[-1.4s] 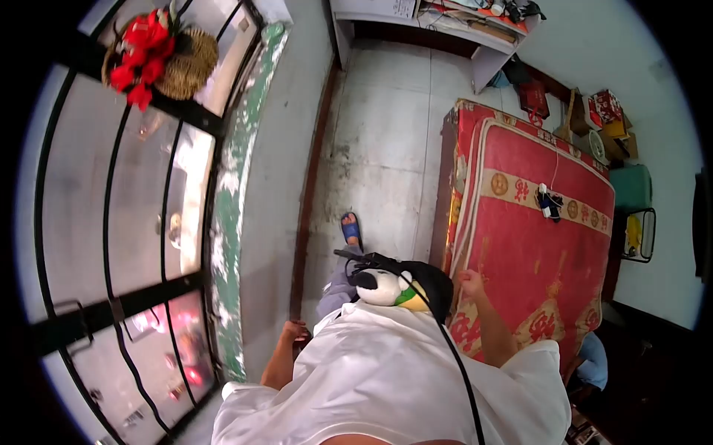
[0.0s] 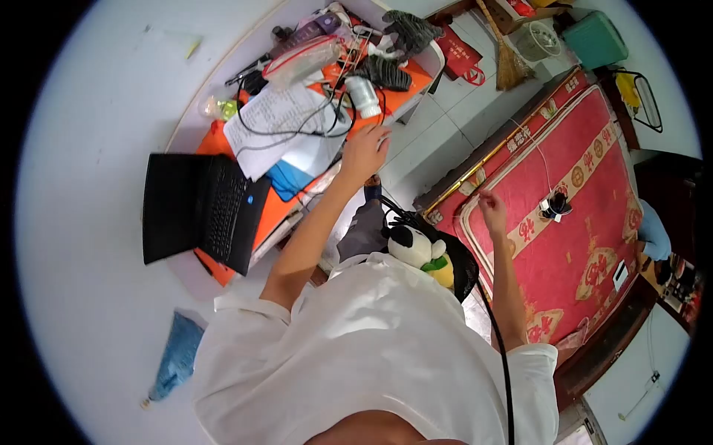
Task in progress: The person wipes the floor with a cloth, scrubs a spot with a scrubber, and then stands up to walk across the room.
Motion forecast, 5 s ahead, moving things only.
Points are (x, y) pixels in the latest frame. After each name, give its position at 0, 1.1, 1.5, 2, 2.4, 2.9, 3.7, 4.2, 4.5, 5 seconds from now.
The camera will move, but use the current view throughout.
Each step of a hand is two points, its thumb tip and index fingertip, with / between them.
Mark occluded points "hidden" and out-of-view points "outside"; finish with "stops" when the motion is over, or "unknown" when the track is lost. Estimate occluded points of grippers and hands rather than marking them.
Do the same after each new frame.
dark striped cloth: (384, 73) (577, 76) (537, 237) hidden hidden hidden hidden hidden hidden hidden
left hand: (386, 140)/(387, 131) (558, 93)/(565, 87) (557, 207)/(560, 205) (538, 131)/(539, 128) (563, 151)/(557, 143) (554, 101)/(546, 96) (521, 21)/(513, 20) (542, 12)/(535, 10) (551, 3)/(546, 2) outside
right hand: (481, 196)/(480, 187) (564, 110)/(562, 105) (529, 249)/(530, 253) (545, 359)/(540, 364) (495, 273)/(496, 272) (676, 273)/(672, 247) unknown

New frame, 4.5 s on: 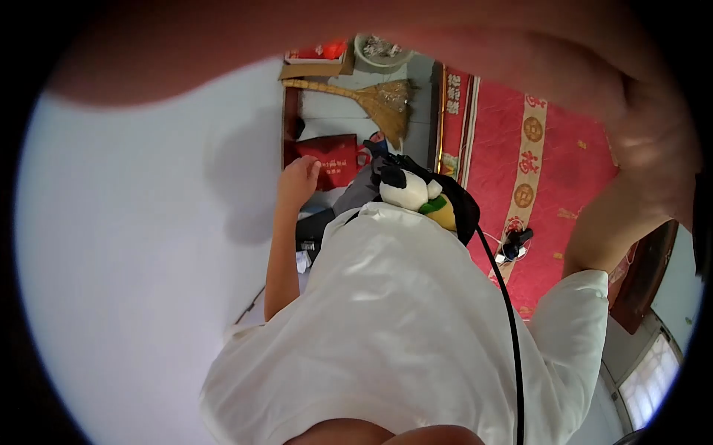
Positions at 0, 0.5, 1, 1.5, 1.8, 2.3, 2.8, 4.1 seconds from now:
left hand: (317, 160)/(314, 159) (329, 39)/(327, 40) outside outside outside outside unknown

